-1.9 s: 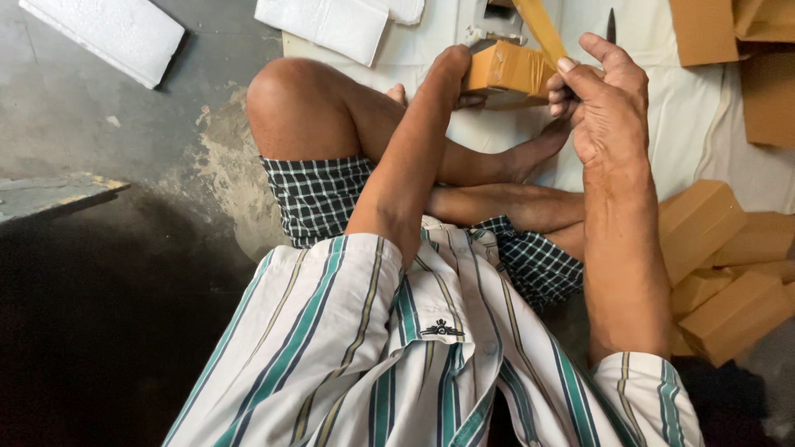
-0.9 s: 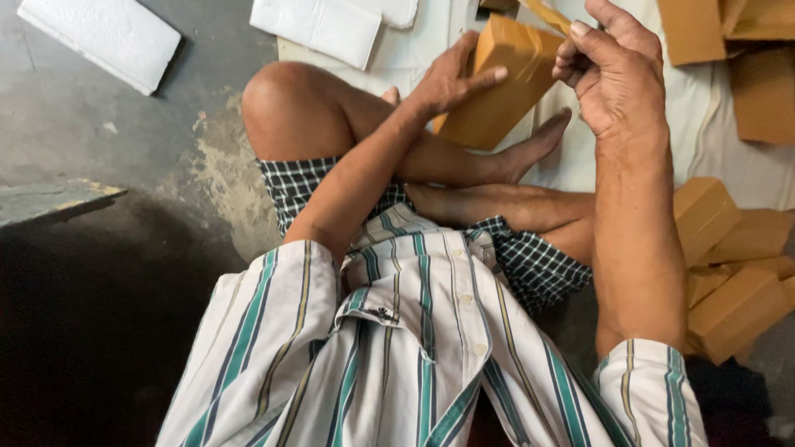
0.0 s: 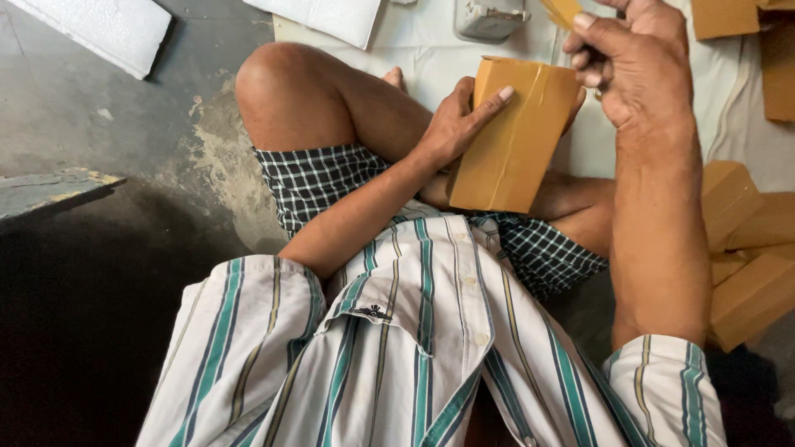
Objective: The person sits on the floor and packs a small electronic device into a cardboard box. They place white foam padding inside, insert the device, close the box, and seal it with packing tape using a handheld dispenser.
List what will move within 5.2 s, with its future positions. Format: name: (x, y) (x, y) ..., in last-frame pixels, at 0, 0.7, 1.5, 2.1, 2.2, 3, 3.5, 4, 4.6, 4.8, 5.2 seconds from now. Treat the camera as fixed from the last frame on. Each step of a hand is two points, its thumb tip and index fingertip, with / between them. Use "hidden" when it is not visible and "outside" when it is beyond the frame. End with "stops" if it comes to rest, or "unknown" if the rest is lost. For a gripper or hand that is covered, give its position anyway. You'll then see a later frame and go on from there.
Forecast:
small brown cardboard box: (514, 134) (503, 152) (499, 152) (499, 151) (498, 150) (503, 152) (500, 153) (498, 145) (530, 74) (527, 62) (528, 54)
brown packing tape strip: (562, 12) (526, 57) (517, 68) (520, 68) (520, 67) (515, 64) (510, 65) (515, 47) outside outside outside
left hand: (507, 92)/(487, 94) (499, 113)/(476, 123) (498, 116)/(475, 124) (500, 119)/(476, 124) (500, 118)/(477, 123) (498, 123)/(483, 118) (495, 123)/(483, 114) (432, 22)/(473, 51) outside outside outside/(500, 8)
right hand: (588, 19)/outside (536, 83)/(554, 73) (529, 88)/(542, 84) (528, 91)/(545, 88) (528, 91)/(545, 89) (493, 110)/(574, 68) (515, 102)/(574, 88) (508, 102)/(524, 86) (551, 42)/(576, 19) (541, 47)/(579, 20) (518, 64)/(569, 27)

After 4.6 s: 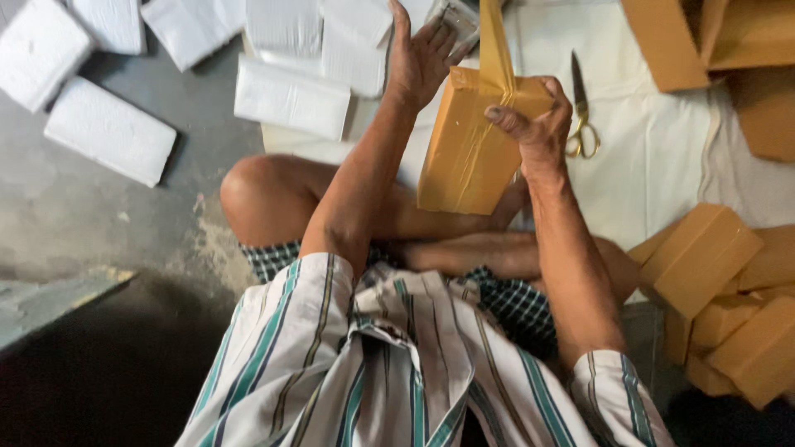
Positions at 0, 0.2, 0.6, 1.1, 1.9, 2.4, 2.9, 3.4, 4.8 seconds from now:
small brown cardboard box: (478, 140) (473, 130) (473, 123) (468, 128) (468, 131) (471, 127) (469, 131) (455, 138) (482, 154)
brown packing tape strip: (494, 47) (491, 44) (492, 38) (483, 51) (472, 63) (477, 64) (480, 66) (475, 50) (490, 91)
grey tape dispenser: (460, 21) (460, 21) (460, 21) (460, 21) (460, 21) (460, 21) (460, 21) (469, 4) (501, 23)
left hand: (387, 11)/(440, 19) outside/(453, 23) (453, 47)/(444, 84) (425, 77)/(442, 93) (442, 106)/(440, 95) (444, 98)/(444, 98) (415, 84)/(433, 104) (451, 47)/(441, 8) (474, 108)/(478, 84)
right hand: (489, 114)/(514, 88) (480, 120)/(517, 89) (462, 135)/(509, 95) (455, 102)/(500, 118) (506, 110)/(469, 112) (512, 105)/(485, 108) (492, 128)/(496, 107) (455, 166)/(491, 123) (509, 133)/(499, 126)

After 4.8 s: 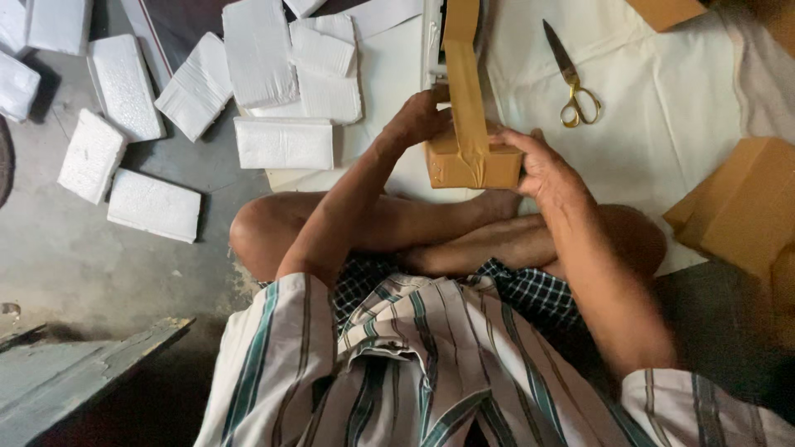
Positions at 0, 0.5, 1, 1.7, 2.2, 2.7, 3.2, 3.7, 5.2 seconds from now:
small brown cardboard box: (475, 159) (464, 182) (451, 183) (457, 174) (459, 172) (461, 170) stops
brown packing tape strip: (466, 97) (460, 109) (454, 127) (455, 137) (453, 141) (456, 139) (457, 137) (456, 104) (460, 130)
grey tape dispenser: (441, 43) (443, 50) (428, 94) stops
left hand: (456, 117)/(456, 92) (450, 87)/(446, 84) (425, 119)/(423, 123) (420, 117)/(431, 121) (419, 116)/(434, 118) (422, 117)/(436, 117) (439, 121)/(433, 113) (434, 118)/(434, 113) (434, 114)/(435, 114)
right hand: (494, 133)/(486, 126) (484, 188)/(489, 141) (478, 199)/(482, 150) (488, 183)/(493, 150) (490, 180)/(497, 147) (489, 185)/(494, 150) (427, 252)/(459, 196) (408, 197)/(449, 131) (468, 144)/(515, 109)

